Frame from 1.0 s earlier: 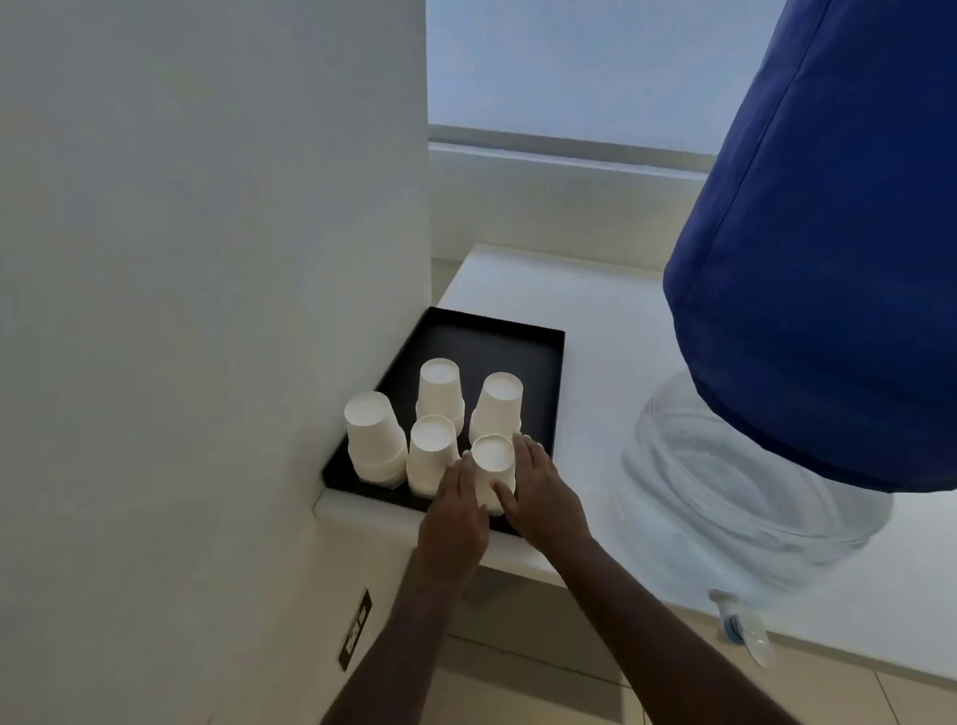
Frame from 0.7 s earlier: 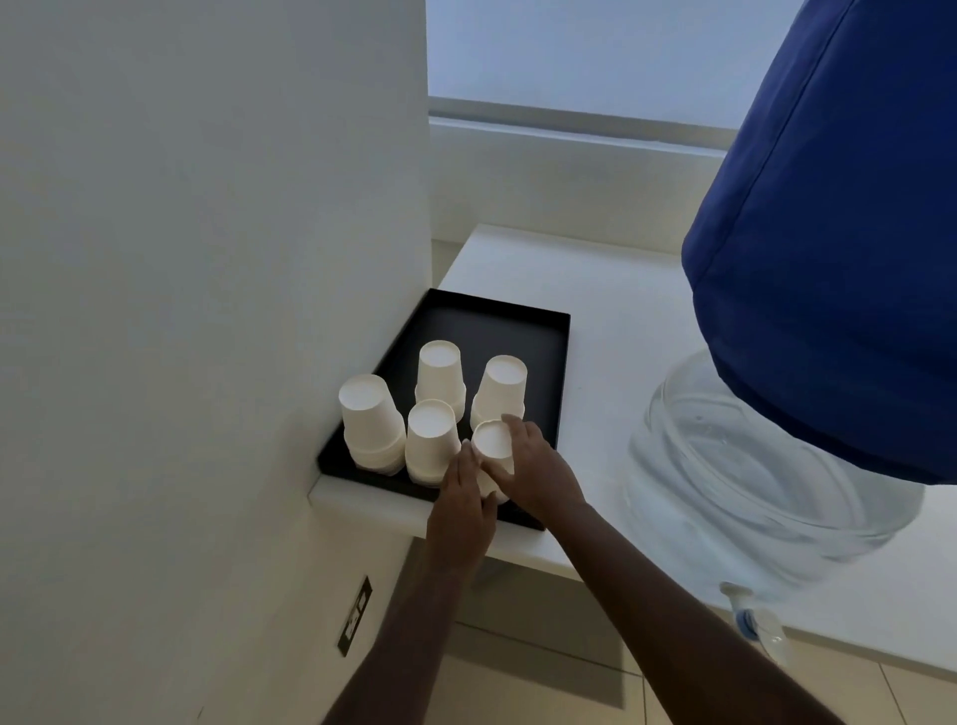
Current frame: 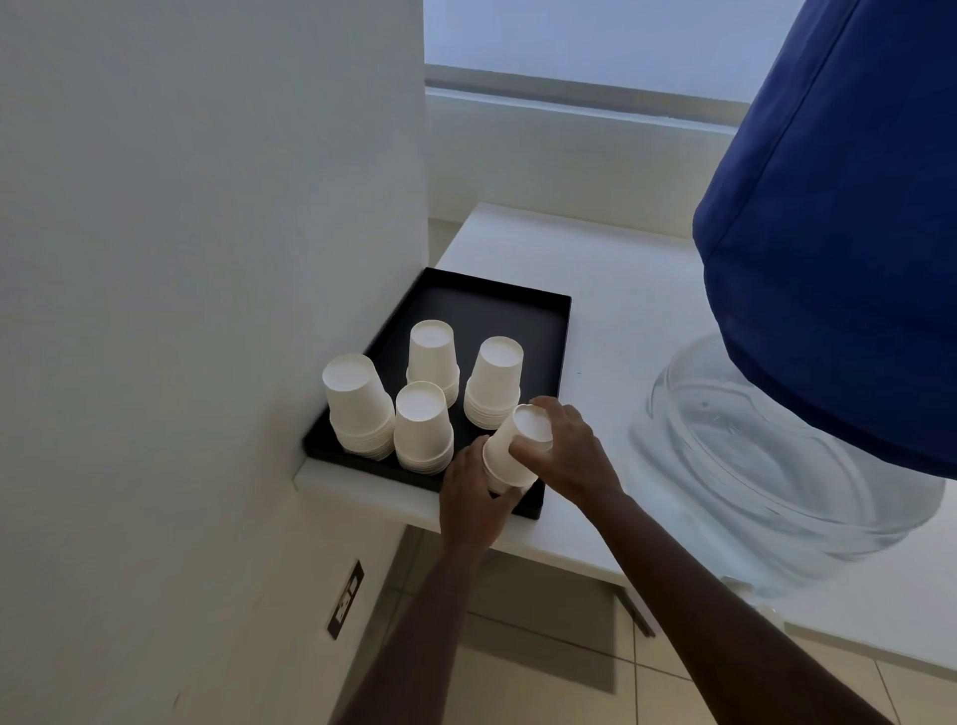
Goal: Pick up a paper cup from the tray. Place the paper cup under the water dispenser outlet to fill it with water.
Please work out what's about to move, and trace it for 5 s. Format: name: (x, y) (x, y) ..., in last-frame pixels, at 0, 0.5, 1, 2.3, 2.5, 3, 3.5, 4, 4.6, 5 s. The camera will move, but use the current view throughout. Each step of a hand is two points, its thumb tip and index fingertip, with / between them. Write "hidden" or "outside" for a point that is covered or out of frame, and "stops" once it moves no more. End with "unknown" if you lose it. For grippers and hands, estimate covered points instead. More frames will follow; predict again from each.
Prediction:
white paper cup: (517, 444) (516, 444) (565, 398) outside (773, 717) (764, 656) (762, 652) (751, 645) stops
white dispenser tap lever: (772, 617) (772, 617) (772, 617) (772, 617) (775, 629) (764, 600) (752, 594) stops
left hand: (523, 486)/(486, 437) (519, 490)/(478, 443) (518, 488)/(471, 439) (786, 632)/(781, 614) (816, 656)/(796, 590) (801, 653)/(792, 588) (789, 601)/(762, 587) (720, 627)/(733, 606) (672, 641)/(689, 599) (649, 643)/(664, 591)
right hand: (509, 440)/(533, 400) (512, 445)/(529, 393) (580, 404)/(611, 379) outside/(782, 691) outside/(779, 668) (720, 646)/(762, 631) (699, 647)/(764, 617) (711, 654)/(766, 619) stops

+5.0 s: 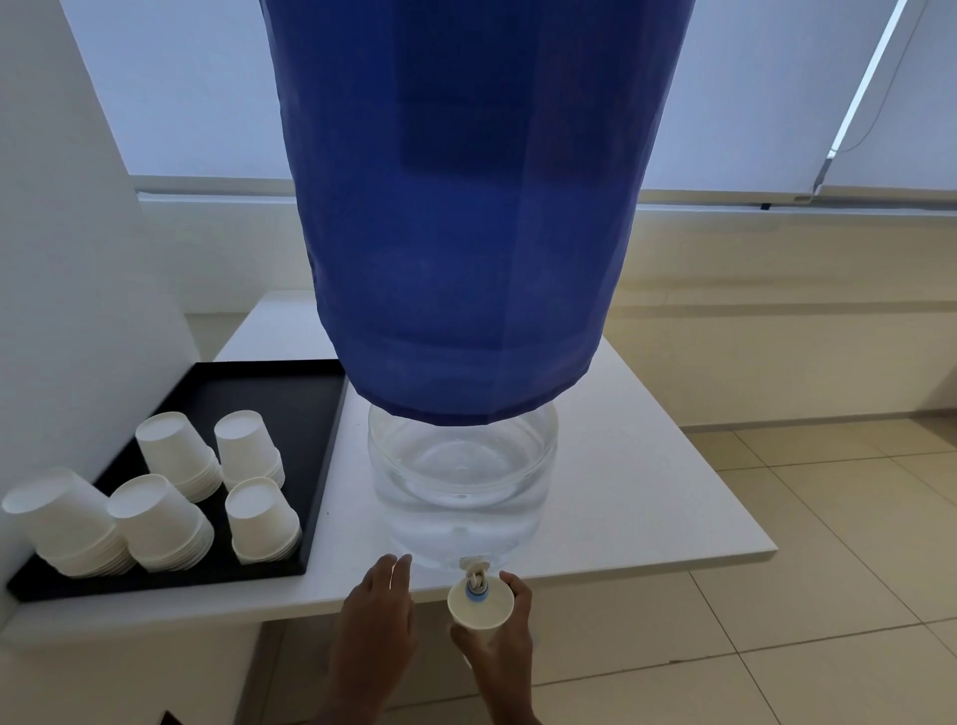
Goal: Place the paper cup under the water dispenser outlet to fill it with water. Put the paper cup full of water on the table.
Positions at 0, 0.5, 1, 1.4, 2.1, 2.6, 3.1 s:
white paper cup: (480, 608) (478, 610) (480, 610) (490, 611) (506, 626) (628, 557) (639, 509)
white dispenser tap lever: (477, 570) (477, 570) (477, 570) (482, 575) (479, 590) stops
left hand: (399, 646)/(404, 592) (395, 647)/(399, 591) (439, 593)/(469, 535) (448, 594)/(484, 562) (511, 650)/(507, 685) (549, 645)/(556, 612) (597, 642)/(576, 572)
right hand: (453, 630)/(494, 577) (448, 631)/(494, 577) (445, 624)/(478, 586) (452, 622)/(490, 579) (476, 644)/(515, 604) (587, 568)/(643, 529) (604, 519)/(655, 482)

